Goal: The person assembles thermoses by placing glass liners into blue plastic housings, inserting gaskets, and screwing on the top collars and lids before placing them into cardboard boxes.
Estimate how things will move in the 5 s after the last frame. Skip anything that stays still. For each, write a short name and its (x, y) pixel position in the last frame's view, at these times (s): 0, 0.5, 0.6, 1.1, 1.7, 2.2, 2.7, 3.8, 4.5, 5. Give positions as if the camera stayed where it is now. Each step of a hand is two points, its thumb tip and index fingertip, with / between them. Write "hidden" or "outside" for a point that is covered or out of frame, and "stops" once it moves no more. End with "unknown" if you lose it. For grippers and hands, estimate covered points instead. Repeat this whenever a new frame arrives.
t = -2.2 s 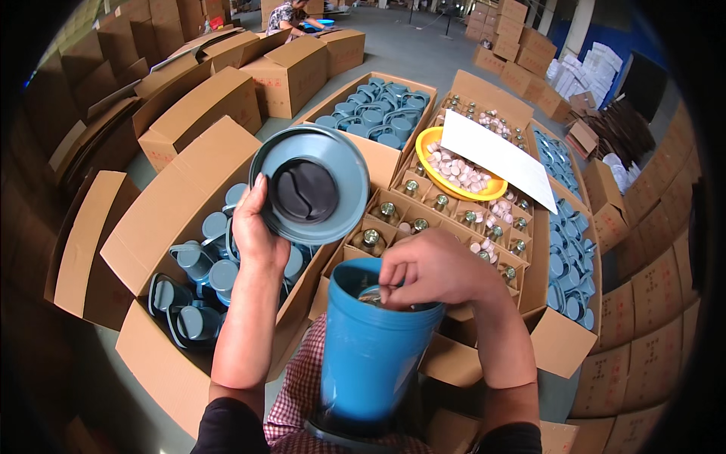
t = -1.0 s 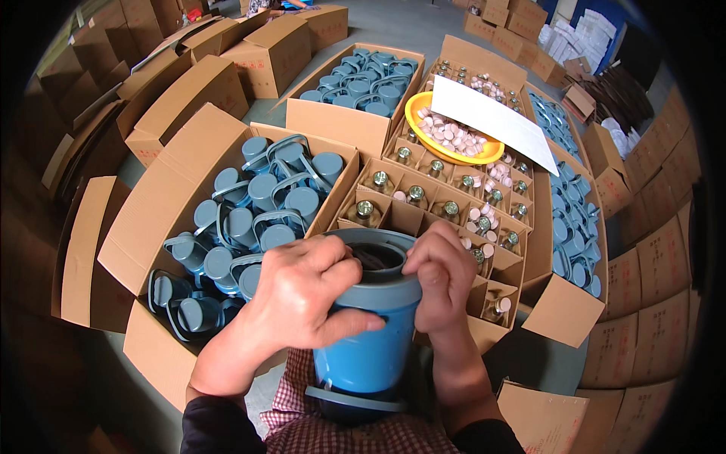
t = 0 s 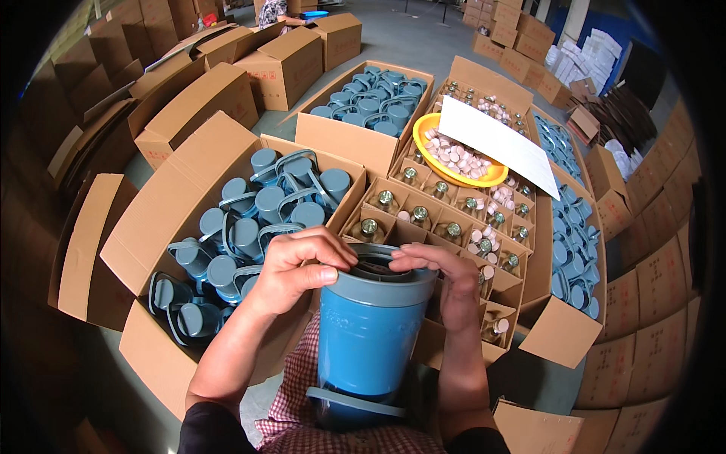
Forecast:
blue plastic thermos housing: (369, 340) (360, 341) (363, 347) (380, 417) (366, 357) (280, 365) (225, 397) (232, 349) stops
grey-blue round base cap with black center: (377, 272) (380, 274) (389, 277) (408, 376) (403, 239) (245, 263) hidden hidden hidden hidden
blue plastic thermos housing: (253, 289) (253, 289) (253, 289) (253, 289) (253, 289) (253, 289) (253, 289) (253, 289) (253, 289) (267, 301)
left hand: (352, 277)/(342, 268) (353, 276)/(357, 277) (333, 247)/(356, 251) (419, 323)/(442, 328) (338, 345)/(346, 338) (269, 362)/(271, 353) (165, 367)/(179, 348) (222, 291)/(216, 282) (227, 294)/(211, 277) (263, 310)/(258, 295)
right hand: (482, 271)/(405, 244) (454, 253)/(406, 265) (460, 268)/(419, 277) (421, 394)/(405, 359) (444, 271)/(445, 255) (333, 427)/(309, 430) (214, 352)/(225, 355) (255, 360)/(261, 351) (252, 357)/(254, 350) (255, 354)/(258, 349)

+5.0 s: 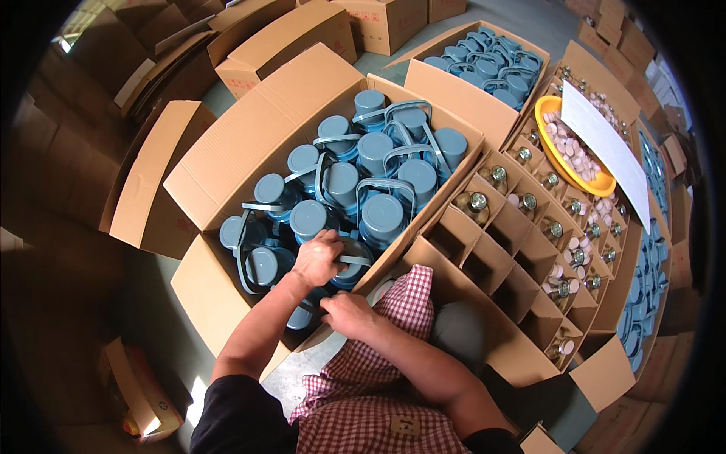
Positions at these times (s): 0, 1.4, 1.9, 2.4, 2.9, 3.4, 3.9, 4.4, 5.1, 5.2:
blue plastic thermos housing: (349, 261) (465, 389) (471, 344) (478, 311) (450, 280) (440, 260) (439, 306) stops
grey-blue round base cap with black center: hidden (501, 284) (489, 250) (497, 217) (465, 191) (460, 178) (406, 157) (375, 125) (402, 140) (416, 150)
silvery glass liner: (473, 204) (473, 204) (473, 204) (473, 204) (473, 204) (468, 201) (475, 201) (501, 136) (481, 295) (477, 294)
small pale pink gasket: hidden hidden hidden (553, 279) (493, 209) (489, 218) (482, 232) (467, 260) hidden hidden
left hand: (342, 271)/(340, 253) (337, 312)/(369, 287) (502, 302)/(502, 249) (492, 260)/(489, 203) (466, 223)/(454, 181) (463, 204)/(451, 171) (379, 145)/(394, 148) (434, 148)/(470, 152) (336, 127)/(359, 113) (349, 139)/(350, 118)
right hand: (323, 317)/(327, 311) (537, 268)/(507, 270) (473, 224)/(463, 209) (548, 276)/(555, 269) (497, 221)/(498, 203) (456, 196)/(464, 197) (480, 195)/(480, 161) (545, 205)/(553, 106) (502, 307)/(481, 281) (495, 305)/(478, 282)

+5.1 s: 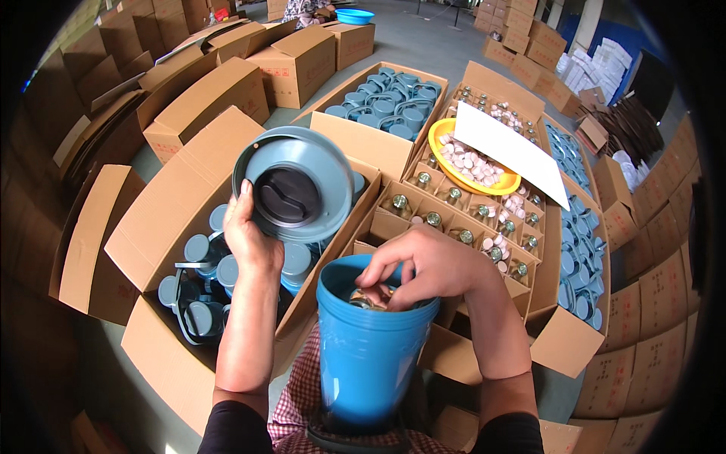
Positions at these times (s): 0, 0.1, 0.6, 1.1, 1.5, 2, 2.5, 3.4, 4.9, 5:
blue plastic thermos housing: (372, 346) (372, 346) (380, 341) (375, 343) (360, 351) (369, 388) (363, 381) (362, 359) (377, 364) (374, 352)
grey-blue round base cap with black center: (293, 186) (301, 192) (393, 271) (386, 266) (367, 276) (382, 316) (372, 311) (380, 295) (418, 283) (409, 278)
left hand: (238, 184)/(257, 169) (246, 192)/(248, 175) (365, 292)/(378, 270) (357, 275)/(371, 262) (310, 273)/(333, 266) (381, 364)/(373, 322) (368, 359)/(356, 324) (369, 318)/(359, 310) (292, 291)/(293, 288) (285, 285)/(284, 282)
right hand: (395, 303)/(372, 286) (387, 301)/(368, 287) (468, 254)/(433, 260) (455, 238)/(405, 251) (454, 232)/(398, 258) (432, 296)/(414, 307) (451, 269)/(413, 297) (417, 260)/(392, 279) (417, 261)/(409, 265) (410, 250)/(403, 255)

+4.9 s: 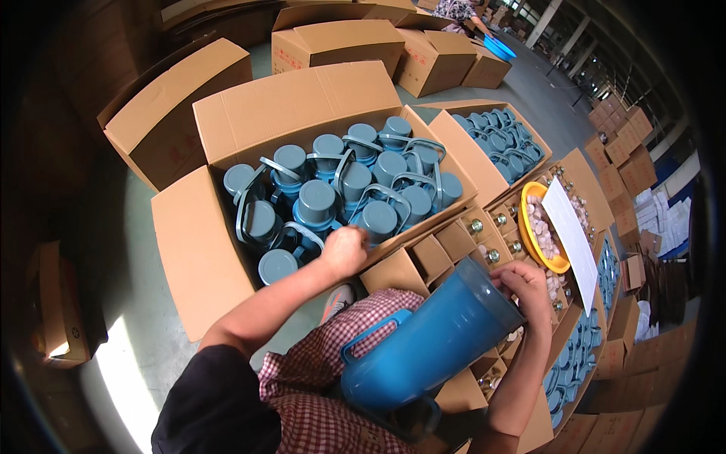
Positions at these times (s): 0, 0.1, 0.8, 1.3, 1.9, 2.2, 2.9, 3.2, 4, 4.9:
blue plastic thermos housing: (281, 266) (281, 266) (281, 266) (281, 266) (281, 266) (281, 266) (281, 266) (281, 266) (281, 266) (287, 280)
blue plastic thermos housing: (425, 343) (429, 332) (439, 318) (449, 323) (458, 316) (466, 316) (457, 328) (434, 339) (363, 229) (308, 193)
grey-blue round base cap with black center: (492, 292) (488, 284) (482, 272) (490, 280) (483, 271) (489, 275) (493, 281) (497, 289) (323, 152) hidden
blue plastic thermos housing: (316, 207) (315, 207) (315, 172) (402, 129) (515, 198) (524, 223) (520, 233) stops
grey-blue round base cap with black center: hidden hidden hidden (347, 209) (481, 259) (477, 260) (466, 261) stops
left hand: (364, 245)/(364, 243) (346, 237)/(345, 234) (357, 211)/(352, 210) (436, 160)/(432, 156) (507, 219)/(505, 217) (506, 249)/(505, 245) (456, 231)/(459, 233) (400, 298)/(409, 309) (319, 231)/(330, 246) (289, 256)/(290, 250)
right hand: (503, 274)/(492, 274) (501, 264)/(491, 264) (516, 264)/(495, 267) (525, 279)/(503, 283) (512, 269)/(496, 274) (513, 270)/(498, 273) (526, 278)/(508, 281) (538, 295)/(524, 293) (421, 332)/(420, 332) (307, 169)/(315, 163)

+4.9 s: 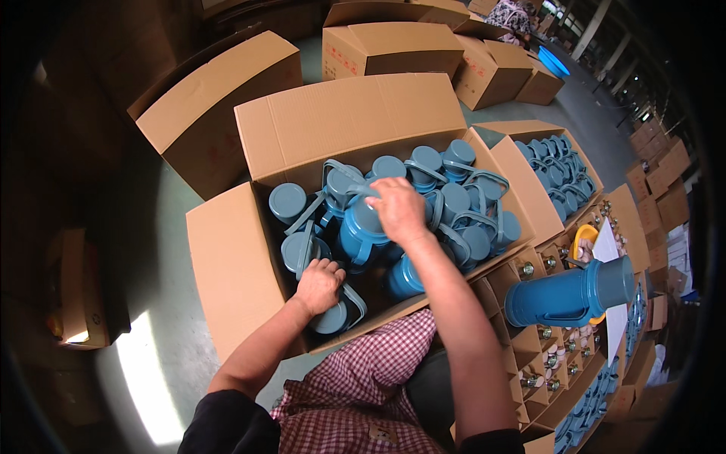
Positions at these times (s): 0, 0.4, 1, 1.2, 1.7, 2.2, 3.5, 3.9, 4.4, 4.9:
blue plastic thermos housing: (365, 227) (343, 236) (353, 218) stops
blue plastic thermos housing: (567, 295) (567, 295) (573, 292) (576, 289) (481, 343) (485, 411) (571, 394) (548, 362) (537, 316) (535, 395)
grey-blue round base cap with black center: (513, 304) (513, 304) (511, 309) (511, 309) (536, 238) (542, 339) (522, 299) (505, 291) (495, 280) (497, 264)
small pale pink gasket: hidden hidden hidden hidden hidden hidden (509, 369) (533, 355) (517, 260) (522, 277)
left hand: (335, 285)/(337, 280) (336, 284)/(339, 278) (329, 272)/(335, 243) (347, 272)/(354, 253) (470, 307)/(493, 330) (486, 348)/(493, 352) (550, 345)/(559, 314) (523, 316)/(541, 297) (521, 291)/(533, 276) (523, 256)/(522, 247)
right hand: (367, 200)/(376, 193) (345, 233)/(348, 216) (564, 319)/(569, 325) (560, 297)/(560, 305) (450, 395)/(459, 384) (563, 377)/(556, 367) (514, 378)/(513, 368) (527, 358)/(535, 354) (512, 260)/(519, 261) (506, 268)/(515, 260)

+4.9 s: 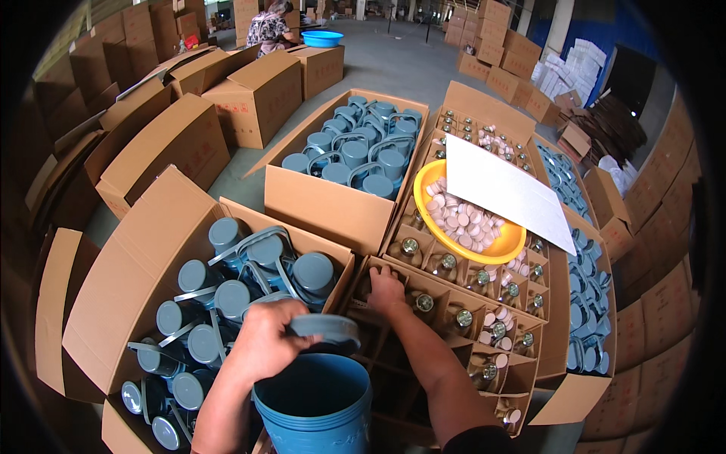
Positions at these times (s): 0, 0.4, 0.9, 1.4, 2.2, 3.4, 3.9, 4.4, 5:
blue plastic thermos housing: (315, 411) (315, 411) (315, 411) (315, 411) (315, 411) outside outside outside outside
grey-blue round base cap with black center: (324, 331) (294, 300) (208, 359) (191, 413) outside outside outside outside outside
silvery glass liner: (372, 289) (373, 295) (376, 407) outside outside hidden hidden hidden hidden
small pale pink gasket: (372, 314) (369, 366) outside hidden hidden hidden hidden hidden hidden
left hand: (315, 335)/(304, 326) (275, 304)/(302, 302) (269, 324)/(328, 319) (220, 411)/(275, 416) outside outside outside outside outside
right hand: (370, 292)/(374, 275) (385, 289)/(369, 248) (519, 371)/(510, 247) outside (484, 441)/(439, 408) (464, 426)/(396, 399) outside/(407, 424) (498, 445)/(415, 423) outside

